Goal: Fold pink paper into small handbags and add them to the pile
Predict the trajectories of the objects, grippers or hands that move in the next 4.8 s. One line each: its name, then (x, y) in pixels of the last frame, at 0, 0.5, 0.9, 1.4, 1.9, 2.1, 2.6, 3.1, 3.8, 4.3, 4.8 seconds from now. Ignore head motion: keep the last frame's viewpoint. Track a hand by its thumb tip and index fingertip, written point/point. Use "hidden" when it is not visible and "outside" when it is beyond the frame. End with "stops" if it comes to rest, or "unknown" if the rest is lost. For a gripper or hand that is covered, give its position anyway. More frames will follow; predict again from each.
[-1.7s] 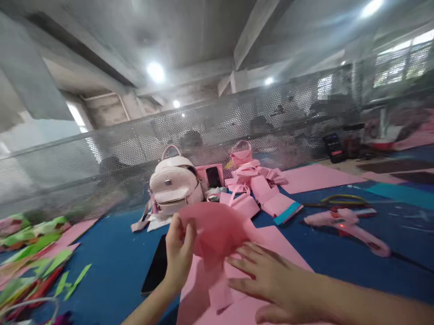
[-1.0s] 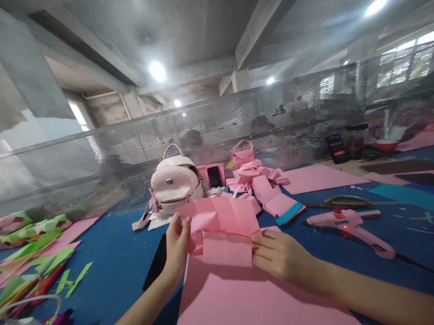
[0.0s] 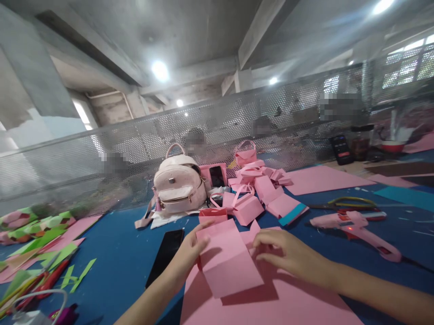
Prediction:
creased pink paper sheet: (229, 257) (233, 254) (234, 254) (224, 239) (242, 262) (241, 262) (243, 264) (241, 262) (241, 259) (246, 262) (237, 256)
left hand: (211, 233)/(212, 220) (197, 218)/(199, 213) (201, 229)/(197, 218) (200, 220)/(190, 200) (236, 255)/(233, 264) (232, 253)/(236, 260) (228, 254)/(230, 264) (230, 261)/(217, 269) (221, 242)/(211, 246) (208, 230)/(205, 240) (200, 223)/(208, 228)
right hand: (256, 255)/(256, 258) (264, 248)/(259, 243) (261, 229)/(250, 231) (242, 237)/(242, 239) (234, 245)/(240, 254) (231, 246)/(237, 253) (228, 246)/(237, 254) (242, 262)/(246, 258) (245, 246)/(242, 243) (255, 250)/(246, 240) (249, 231)/(245, 238)

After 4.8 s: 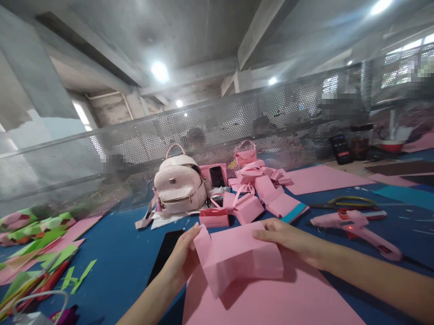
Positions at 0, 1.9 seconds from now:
creased pink paper sheet: (239, 256) (230, 238)
left hand: (201, 223)/(209, 229) (203, 242)/(199, 248)

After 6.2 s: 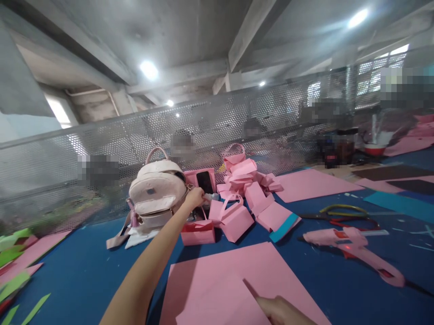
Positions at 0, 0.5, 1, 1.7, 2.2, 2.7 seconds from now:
creased pink paper sheet: hidden hidden (228, 305) (232, 321) stops
small whitish tissue packet: (209, 198) (209, 198) (206, 190) (203, 185) (202, 191) (196, 189)
left hand: (208, 196)/(207, 192) (210, 192)/(208, 189) (207, 188)/(205, 184) (204, 181)/(201, 177) (202, 181)/(200, 175) (200, 178)/(198, 174)

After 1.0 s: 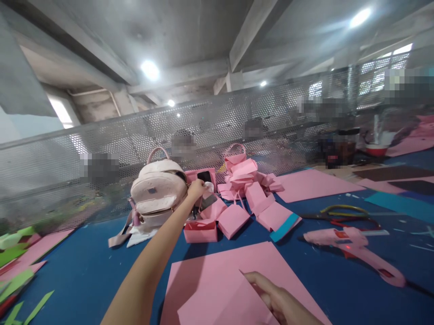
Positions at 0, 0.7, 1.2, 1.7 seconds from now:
creased pink paper sheet: (229, 302) (233, 318) stops
small whitish tissue packet: (207, 190) (204, 184) (203, 190) (198, 188)
left hand: (208, 188)/(206, 184) (205, 181)/(202, 177) (203, 180)/(202, 175) (201, 178)/(199, 174)
right hand: outside/(240, 272) (249, 304)/(245, 281) (251, 292)/(246, 284) (243, 250)/(235, 245)

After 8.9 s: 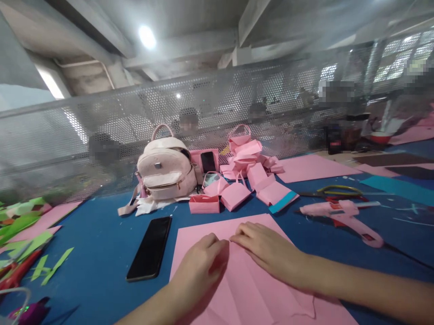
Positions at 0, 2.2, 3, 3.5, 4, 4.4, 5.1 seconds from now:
creased pink paper sheet: (248, 289) hidden hidden hidden (232, 258) (239, 270) (239, 264)

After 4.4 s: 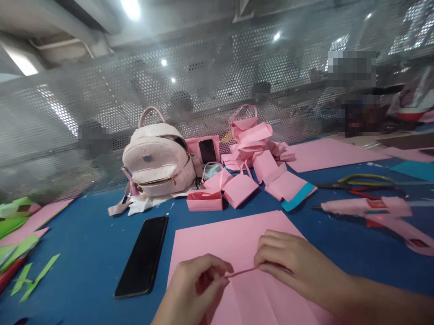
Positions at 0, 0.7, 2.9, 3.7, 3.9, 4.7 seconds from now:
creased pink paper sheet: (252, 296) (252, 287) (248, 283) (256, 293) (256, 258) (241, 257)
right hand: (258, 257)/(260, 270) (259, 266)/(245, 266) (264, 258)/(266, 270) (269, 309)/(271, 306) (265, 283)/(269, 289) (259, 279)/(267, 278)

